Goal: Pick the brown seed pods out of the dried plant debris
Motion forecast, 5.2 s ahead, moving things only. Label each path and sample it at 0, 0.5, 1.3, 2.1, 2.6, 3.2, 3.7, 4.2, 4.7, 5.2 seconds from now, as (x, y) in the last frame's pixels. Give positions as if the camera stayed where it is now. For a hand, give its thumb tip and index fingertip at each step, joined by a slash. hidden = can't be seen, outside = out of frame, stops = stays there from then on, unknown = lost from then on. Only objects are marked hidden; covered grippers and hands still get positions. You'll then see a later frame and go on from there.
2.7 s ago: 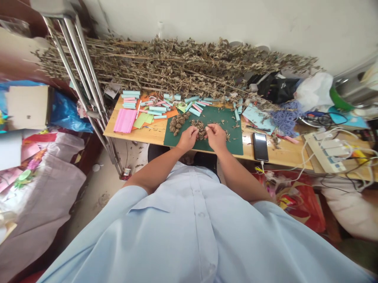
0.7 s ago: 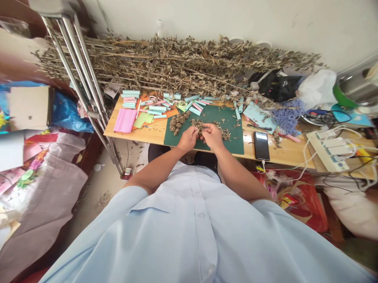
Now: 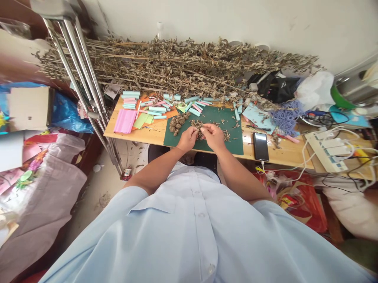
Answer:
dried plant sprig: (199, 130) (199, 131) (199, 132) (201, 135) (199, 146) hidden hidden hidden hidden hidden
dried plant sprig: hidden hidden hidden hidden hidden (221, 132) (221, 130) (214, 129) (200, 133) (201, 133)
right hand: (202, 129)/(203, 126) (198, 133)/(200, 126) (199, 134)/(200, 127) (204, 137)/(205, 131) (199, 148)/(197, 144) (221, 136)/(222, 130) (221, 131)/(224, 125) (216, 128)/(217, 128) (200, 132)/(202, 133) (204, 130)/(206, 131)

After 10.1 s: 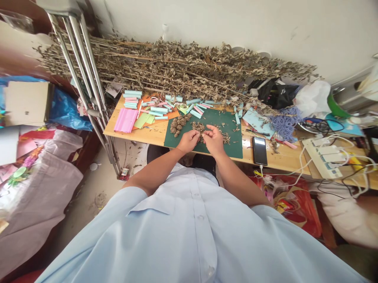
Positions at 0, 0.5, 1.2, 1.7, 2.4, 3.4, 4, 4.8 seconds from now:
left hand: (200, 134)/(200, 139) (200, 134)/(199, 139) (198, 133)/(198, 135) (199, 133)/(198, 135) (198, 133)/(201, 132) (199, 136)/(199, 140) stops

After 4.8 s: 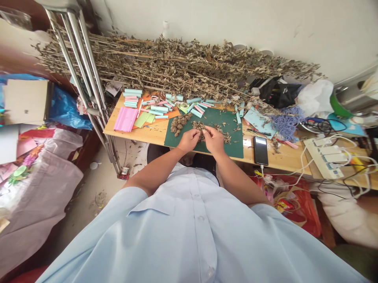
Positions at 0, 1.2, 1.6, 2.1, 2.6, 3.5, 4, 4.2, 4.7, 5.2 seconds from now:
left hand: (200, 134)/(200, 138) (200, 134)/(201, 138) (200, 134)/(201, 136) (199, 134)/(201, 137) (200, 135)/(201, 138) (200, 135)/(201, 126) (201, 137)/(202, 131) (201, 136)/(201, 134) (200, 135)/(199, 128) (201, 135)/(201, 129)

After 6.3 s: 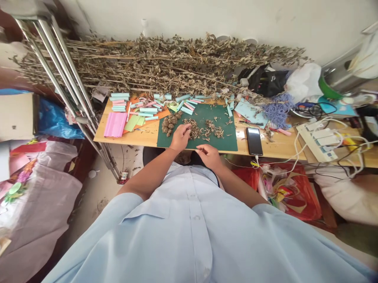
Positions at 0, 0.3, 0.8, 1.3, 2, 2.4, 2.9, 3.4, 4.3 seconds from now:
dried plant sprig: hidden (217, 131) (218, 132) (215, 133) (196, 132) stops
right hand: (197, 150)/(196, 149) (216, 139)/(215, 137) (218, 135)/(219, 128) (217, 133)/(216, 132) (200, 132)/(196, 130) (196, 134)/(192, 132) (197, 129)/(199, 124) (198, 128)/(197, 129) (200, 128)/(201, 125)

